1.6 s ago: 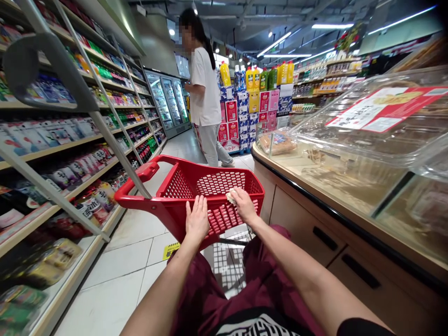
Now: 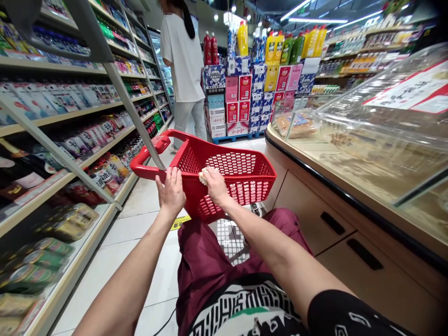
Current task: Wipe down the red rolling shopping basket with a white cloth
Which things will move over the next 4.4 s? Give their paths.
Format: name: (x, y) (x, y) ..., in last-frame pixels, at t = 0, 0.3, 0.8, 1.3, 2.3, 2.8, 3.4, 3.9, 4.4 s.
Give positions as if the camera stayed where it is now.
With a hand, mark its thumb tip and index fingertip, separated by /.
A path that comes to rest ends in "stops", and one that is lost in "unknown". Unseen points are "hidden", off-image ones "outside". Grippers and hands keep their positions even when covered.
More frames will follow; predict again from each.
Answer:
white cloth: (203, 176) (213, 176) (213, 175) (217, 178) (252, 174) (259, 173) (218, 176) (218, 177) (200, 176)
left hand: (182, 190)/(181, 170) (181, 190)/(181, 171) (179, 189)/(179, 170) (196, 190)/(195, 172) (218, 191)/(219, 175) (211, 193)/(212, 174) (186, 192)/(188, 173) (182, 193)/(181, 172) (177, 189)/(179, 172)
right hand: (208, 179)/(204, 172) (215, 179)/(209, 172) (212, 178)/(208, 172) (224, 179)/(219, 173) (257, 177)/(251, 171) (259, 176)/(254, 170) (225, 180)/(218, 175) (221, 179)/(218, 177) (206, 179)/(198, 173)

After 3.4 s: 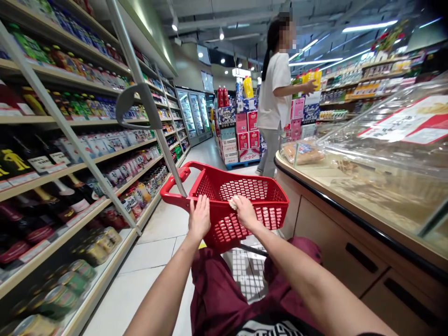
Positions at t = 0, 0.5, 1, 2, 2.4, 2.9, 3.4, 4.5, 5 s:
white cloth: (233, 202) (234, 203) (217, 201) (219, 198) (218, 201) (222, 199) (228, 194) (223, 194) (247, 193)
left hand: (205, 216)/(207, 199) (202, 217)/(201, 198) (198, 213)/(200, 198) (200, 210)/(200, 194) (204, 213)/(202, 195) (207, 210)/(205, 194) (219, 202)/(211, 188) (210, 207)/(208, 192) (215, 206)/(214, 192)
right hand: (240, 205)/(233, 200) (236, 205)/(233, 202) (222, 204)/(215, 199) (225, 202)/(219, 197) (223, 203)/(218, 197) (227, 203)/(222, 196) (230, 196)/(228, 191) (231, 196)/(226, 193) unknown

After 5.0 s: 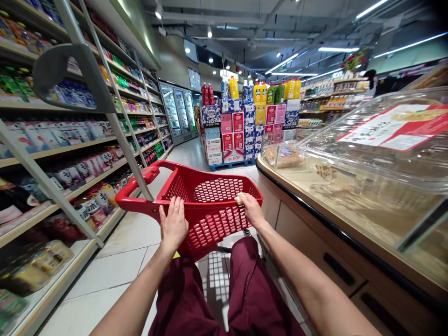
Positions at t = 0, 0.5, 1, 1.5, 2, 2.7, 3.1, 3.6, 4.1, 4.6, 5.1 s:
white cloth: (224, 201) (249, 199) (222, 203) (230, 202) (223, 204) (158, 201) (159, 224) (171, 241) (158, 224) (178, 210) (214, 207)
left hand: (184, 218)/(184, 200) (195, 221)/(194, 202) (193, 225)/(195, 204) (186, 226)/(188, 204) (178, 227)/(180, 205) (147, 228)/(145, 206) (142, 234)/(139, 211) (147, 232)/(145, 210) (151, 230)/(148, 209) (165, 229)/(167, 208) (174, 227)/(175, 205)

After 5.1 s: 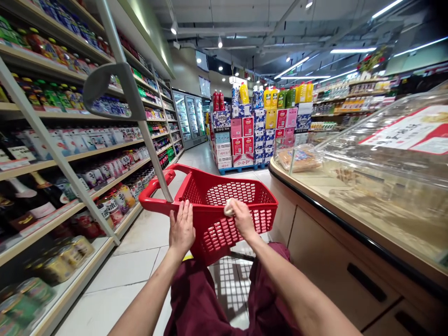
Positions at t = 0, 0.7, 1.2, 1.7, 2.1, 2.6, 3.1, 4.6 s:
white cloth: (229, 207) (246, 205) (252, 203) (258, 203) (246, 205) (234, 207) (205, 208) (266, 201)
left hand: (191, 225)/(192, 204) (217, 222)/(218, 204) (215, 222)/(217, 204) (210, 225)/(213, 205) (203, 226)/(206, 205) (196, 226)/(198, 206) (179, 227)/(179, 205) (222, 222)/(227, 205)
right hand: (237, 208)/(231, 200) (257, 206)/(250, 199) (260, 204)/(253, 200) (257, 204)/(249, 200) (247, 206)/(240, 200) (233, 208)/(226, 201) (208, 209)/(201, 202) (267, 204)/(260, 197)

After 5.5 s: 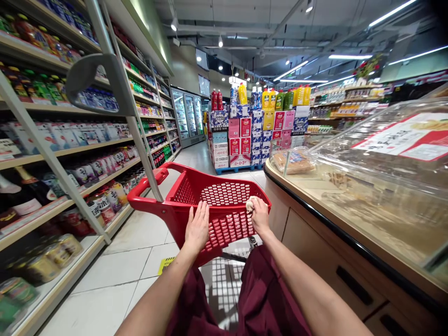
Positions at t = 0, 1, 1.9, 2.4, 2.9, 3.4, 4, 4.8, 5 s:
white cloth: (250, 204) (202, 210) (194, 211) (221, 210) (265, 206) (251, 228) (221, 224) (192, 237) (168, 215)
left hand: (205, 224)/(209, 206) (182, 225)/(185, 205) (181, 225)/(185, 206) (203, 224)/(208, 207) (211, 226)/(217, 208) (212, 228)/(218, 209) (194, 232)/(201, 212) (165, 243)/(169, 220) (159, 245)/(162, 221)
right hand: (248, 207)/(241, 201) (209, 211)/(203, 203) (202, 212)/(195, 204) (230, 210)/(224, 204) (269, 210)/(265, 203) (254, 223)/(247, 219) (225, 227)/(217, 221) (192, 231)/(186, 230) (175, 222)/(170, 218)

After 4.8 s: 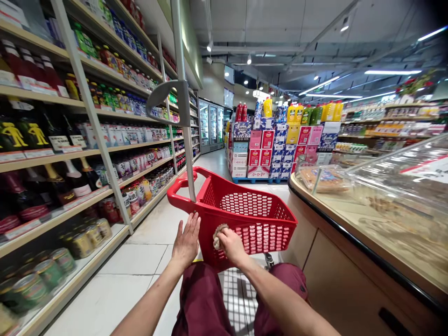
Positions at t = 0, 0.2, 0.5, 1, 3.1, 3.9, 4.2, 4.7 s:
white cloth: (218, 236) (201, 212) (199, 219) (228, 206) hidden (228, 206) (240, 208) (281, 212)
left hand: (195, 237)/(201, 217) (190, 238)/(194, 216) (187, 235)/(190, 214) (211, 223)/(215, 204) (216, 224)/(221, 205) (193, 226)/(196, 204) (206, 223)/(209, 204) (220, 225)/(226, 207)
right hand: (219, 231)/(213, 229) (207, 219)/(202, 215) (204, 220)/(199, 213) (232, 213)/(229, 202) unknown

